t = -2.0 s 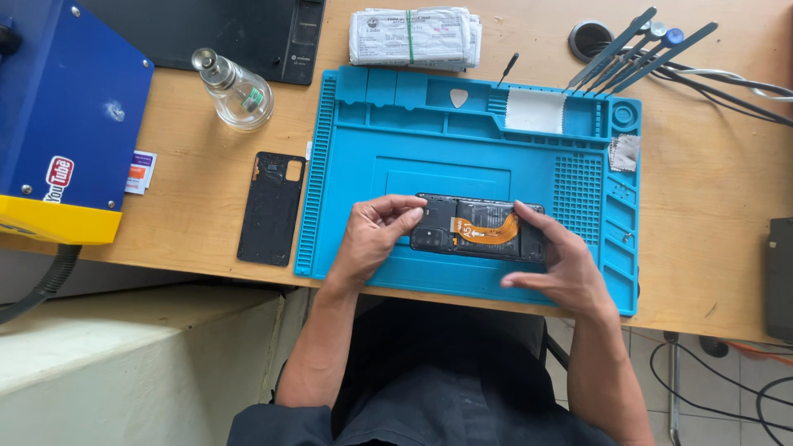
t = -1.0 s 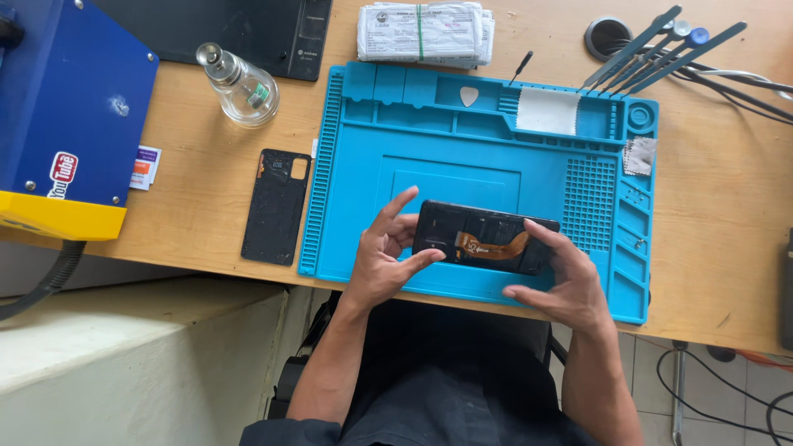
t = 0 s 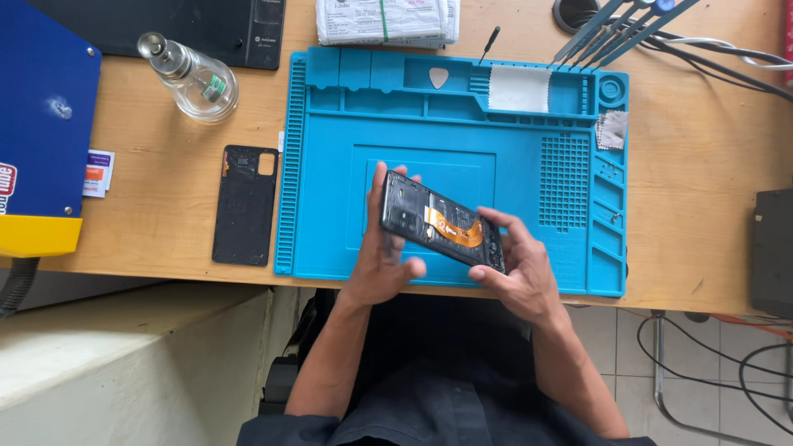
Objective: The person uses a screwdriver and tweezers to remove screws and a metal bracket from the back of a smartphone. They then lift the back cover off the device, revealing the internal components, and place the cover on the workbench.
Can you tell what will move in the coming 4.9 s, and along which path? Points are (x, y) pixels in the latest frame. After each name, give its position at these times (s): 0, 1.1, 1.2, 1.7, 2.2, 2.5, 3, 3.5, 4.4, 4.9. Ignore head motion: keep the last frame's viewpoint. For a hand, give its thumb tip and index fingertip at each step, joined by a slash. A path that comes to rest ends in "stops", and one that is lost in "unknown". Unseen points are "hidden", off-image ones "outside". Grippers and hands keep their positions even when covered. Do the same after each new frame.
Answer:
smartphone with orange flex cable: (444, 224) (428, 234) (426, 235) (418, 236) (435, 202) (434, 219) (433, 232) (436, 234) (442, 238) (450, 245)
left hand: (425, 276)/(379, 169) (319, 237)/(375, 159) (313, 238)/(372, 161) (314, 249)/(360, 161) (426, 221)/(392, 163) (418, 222)/(403, 177) (437, 238)/(407, 185) (442, 242)/(425, 195) (455, 247)/(440, 195) (456, 254)/(448, 200)
right hand: (467, 271)/(480, 206) (458, 315)/(485, 224) (460, 316)/(486, 224) (452, 314)/(474, 231) (461, 273)/(450, 268) (476, 254)/(468, 237) (465, 258)/(467, 242) (468, 250)/(469, 241) (473, 239)/(476, 230) (490, 216)/(493, 191)

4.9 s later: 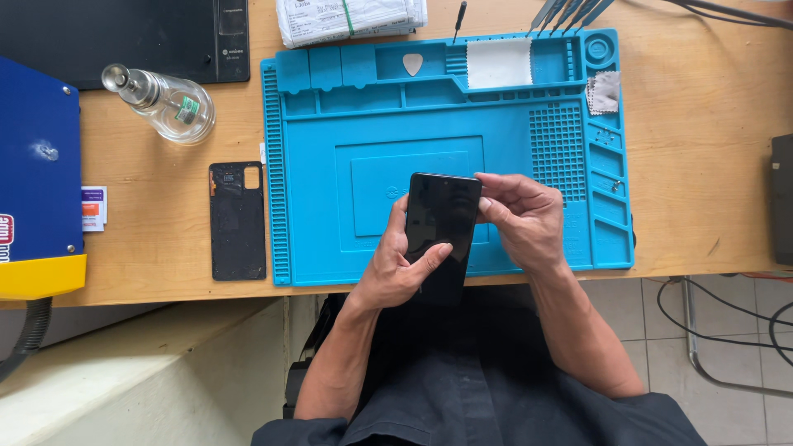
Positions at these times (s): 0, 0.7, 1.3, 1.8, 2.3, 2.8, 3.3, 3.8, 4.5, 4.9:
smartphone with orange flex cable: (440, 237) (496, 259) (450, 180) (416, 197) (413, 207) (416, 210) (394, 204) (412, 210) (410, 215) (411, 218)
left hand: (446, 245)/(431, 191) (476, 278)/(485, 217) (355, 213)/(394, 160) (370, 200)/(357, 173) (373, 204)/(361, 182) (376, 204)/(365, 185) (358, 181)/(369, 174) (390, 185)/(403, 184) stops
right hand: (478, 201)/(479, 175) (499, 201)/(492, 190) (526, 191)/(520, 148) (491, 227)/(490, 173) (486, 236)/(493, 178) (494, 219)/(493, 188) (461, 247)/(464, 240) (462, 255)/(466, 244) (455, 264)/(460, 252) (454, 253)/(457, 238)

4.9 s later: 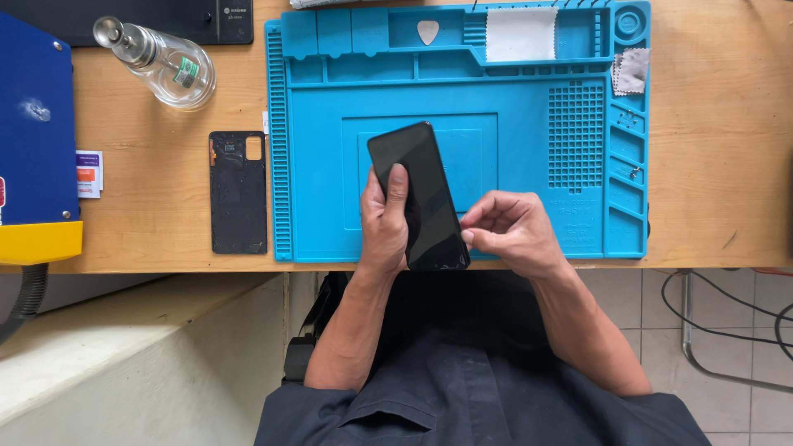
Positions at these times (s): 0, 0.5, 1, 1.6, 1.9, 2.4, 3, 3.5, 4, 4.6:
smartphone with orange flex cable: (419, 197) (440, 212) (448, 223) (445, 173) (425, 184) (413, 189) (400, 187) (413, 194) (424, 201) (406, 205)
left hand: (399, 166)/(410, 156) (431, 172)/(442, 173) (456, 189)/(465, 180) (292, 133)/(397, 105) (381, 201)/(383, 149) (387, 176)/(376, 148) (390, 156)/(351, 136) (418, 171)/(378, 129) (444, 191)/(383, 125) (416, 191)/(376, 120)
right hand: (461, 235)/(465, 219) (470, 189)/(476, 150) (501, 170)/(497, 156) (528, 190)/(526, 124) (492, 231)/(514, 153) (482, 228)/(491, 189) (464, 233)/(466, 231) (463, 243)/(469, 240) (466, 215)/(466, 202) (446, 238)/(445, 200)

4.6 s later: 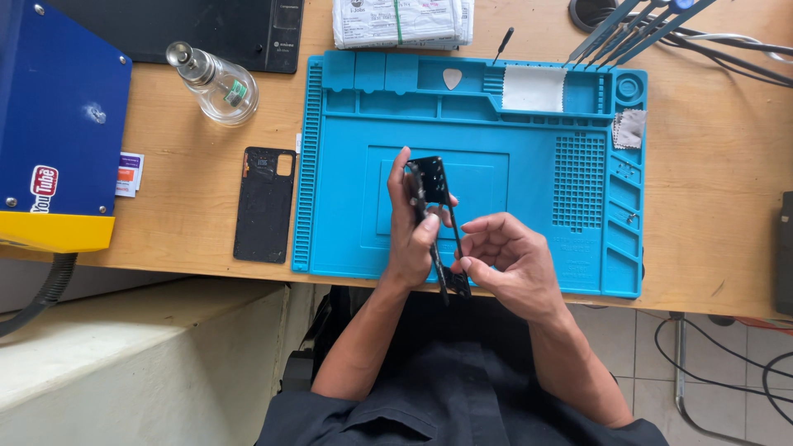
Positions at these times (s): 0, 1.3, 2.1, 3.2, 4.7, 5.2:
smartphone with orange flex cable: (425, 229) (415, 238) (399, 236) (439, 235) stops
black plastic phone midframe: (449, 224) (439, 227) (523, 219) (586, 222) (694, 203) (689, 204)
left hand: (436, 217)/(404, 151) (407, 230)/(399, 163) (365, 233)/(346, 182) (429, 269)/(396, 199) (430, 258)/(397, 192) (431, 263)/(389, 199)
right hand: (459, 263)/(461, 228) (430, 306)/(457, 231) (510, 306)/(514, 226) (653, 256)/(572, 216) (654, 233)/(725, 218) (588, 255)/(655, 217)

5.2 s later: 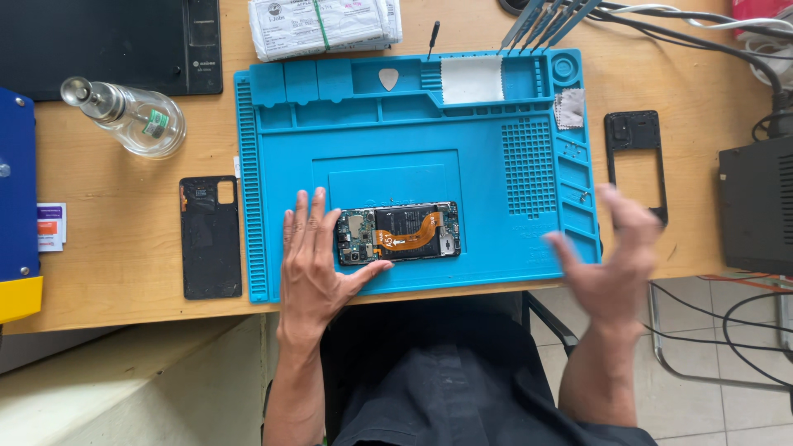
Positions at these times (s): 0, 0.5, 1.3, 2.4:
smartphone with orange flex cable: (398, 233) (401, 230) (415, 235) (415, 238)
left hand: (392, 266)/(339, 206) (382, 263)/(344, 212) (380, 273)/(355, 209) (359, 235)/(345, 213)
right hand: (545, 236)/(602, 190) (440, 257)/(459, 188) (459, 272)/(470, 203) (449, 269)/(460, 201)

